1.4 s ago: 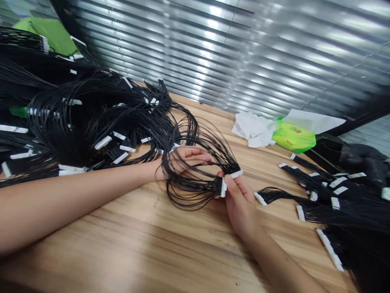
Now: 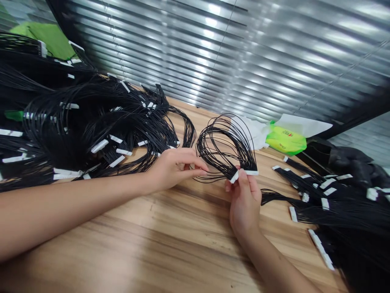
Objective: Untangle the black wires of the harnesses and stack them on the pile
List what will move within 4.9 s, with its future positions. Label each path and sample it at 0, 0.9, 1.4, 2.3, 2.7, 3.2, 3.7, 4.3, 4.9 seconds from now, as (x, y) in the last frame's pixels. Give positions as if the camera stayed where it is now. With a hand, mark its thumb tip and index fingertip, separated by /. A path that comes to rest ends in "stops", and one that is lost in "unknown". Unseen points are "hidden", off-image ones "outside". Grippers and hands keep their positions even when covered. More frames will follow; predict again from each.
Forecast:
black wire harness with white connectors: (224, 151) (221, 150) (220, 150) (220, 151) (221, 150) (205, 159) (214, 167) (204, 188) (205, 160)
left hand: (206, 173)/(208, 171) (208, 181)/(203, 177) (205, 175)/(205, 173) (191, 147)/(195, 157) (191, 149)/(195, 132) (197, 147)/(186, 129) (201, 158)/(209, 138) (209, 165)/(208, 154) (203, 151)/(203, 141)
right hand: (241, 169)/(234, 171) (236, 173)/(228, 172) (232, 174)/(223, 172) (236, 169)/(236, 178) (232, 176)/(229, 179) (223, 182)/(223, 196) (230, 186)/(226, 194) (227, 190)/(222, 205) (227, 175)/(223, 179)

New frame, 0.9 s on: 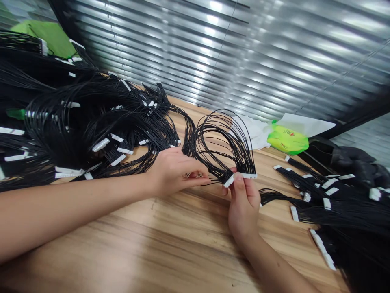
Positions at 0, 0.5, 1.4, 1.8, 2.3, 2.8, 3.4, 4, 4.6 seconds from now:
black wire harness with white connectors: (222, 149) (221, 149) (221, 150) (223, 149) (206, 158) (215, 167) (205, 187) (206, 159) (190, 172)
left hand: (210, 180)/(204, 176) (207, 174)/(206, 172) (193, 146)/(197, 156) (192, 148)/(197, 131) (198, 146)/(188, 128) (202, 157)/(211, 137) (210, 164)/(209, 153) (205, 151)/(205, 140) (207, 162)/(206, 163)
right hand: (238, 172)/(229, 171) (233, 174)/(224, 172) (238, 168)/(237, 177) (234, 175)/(231, 178) (225, 181)/(224, 196) (232, 185)/(228, 194) (229, 189)/(223, 204) (229, 174)/(224, 178) (217, 180)/(208, 183)

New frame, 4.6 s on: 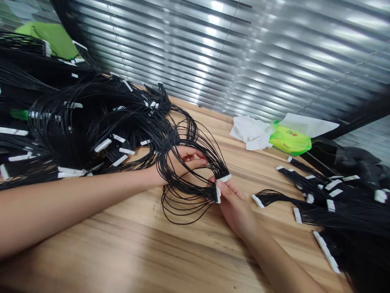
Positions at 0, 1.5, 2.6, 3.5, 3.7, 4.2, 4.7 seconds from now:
black wire harness with white connectors: (192, 173) (177, 183) (207, 159) (219, 152) stops
left hand: (209, 163)/(207, 164) (210, 174)/(205, 174) (206, 150)/(204, 150) (208, 170)/(214, 171) (208, 170)/(212, 169) (210, 169)/(213, 169) (211, 172)/(209, 170)
right hand: (219, 180)/(210, 184) (206, 186)/(196, 193) (230, 172)/(222, 173) (231, 171)/(224, 172) (229, 173)/(223, 172) stops

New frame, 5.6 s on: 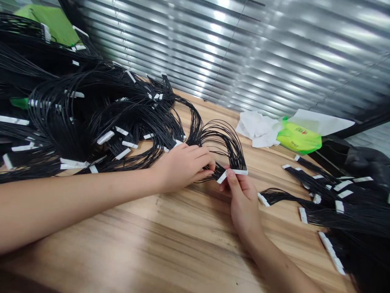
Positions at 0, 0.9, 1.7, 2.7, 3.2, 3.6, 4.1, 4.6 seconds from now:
black wire harness with white connectors: (221, 151) (226, 149) (224, 148) (225, 150) (226, 150) (224, 155) (203, 169) (217, 172)
left hand: (213, 170)/(210, 167) (213, 161)/(212, 159) (214, 165)/(215, 163) (211, 163)/(190, 162) (193, 142)/(204, 143) (198, 138)/(202, 145) (206, 143)/(207, 132) (208, 150)/(221, 144)
right hand: (228, 169)/(222, 170) (242, 166)/(233, 167) (234, 169)/(227, 167) (247, 165)/(244, 172) (244, 169)/(244, 178) (239, 177)/(239, 186) (228, 184)/(219, 187) (234, 186)/(239, 203)

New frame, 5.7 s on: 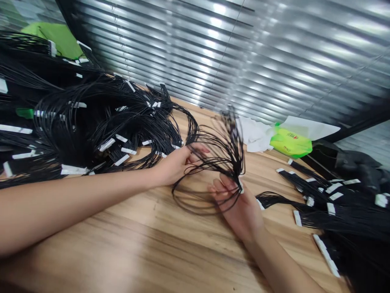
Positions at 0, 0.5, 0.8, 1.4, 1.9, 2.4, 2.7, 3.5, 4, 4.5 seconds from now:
black wire harness with white connectors: (216, 161) (217, 155) (214, 157) (194, 174) (194, 173) (188, 181) (190, 183) (192, 173) (189, 175) (219, 153)
right hand: (235, 176)/(234, 183) (237, 174)/(234, 180) (231, 177)/(224, 181) (218, 186)/(208, 185) (218, 186)/(208, 186) (216, 186)/(206, 187) (217, 183)/(206, 184) (218, 181)/(208, 183) (217, 182)/(208, 183) (234, 172)/(231, 175)

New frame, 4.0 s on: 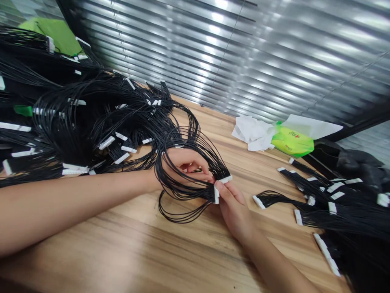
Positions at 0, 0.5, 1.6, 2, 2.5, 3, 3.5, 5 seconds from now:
black wire harness with white connectors: (190, 173) (221, 152) (213, 159) (212, 159) (214, 158) (213, 159) (208, 162) (206, 163)
left hand: (212, 177)/(207, 174) (203, 151)/(200, 160) (212, 170)/(216, 166) (210, 169)/(212, 168) (210, 168)/(211, 167) (210, 166)/(208, 165) (210, 167)/(208, 166) (209, 164)/(203, 159)
right hand: (218, 180)/(209, 182) (235, 171)/(232, 174) (225, 174)/(217, 174) (225, 175)/(217, 174) (226, 173)/(218, 174) (225, 174)/(217, 176) (223, 176)/(213, 177) (223, 176)/(213, 176)

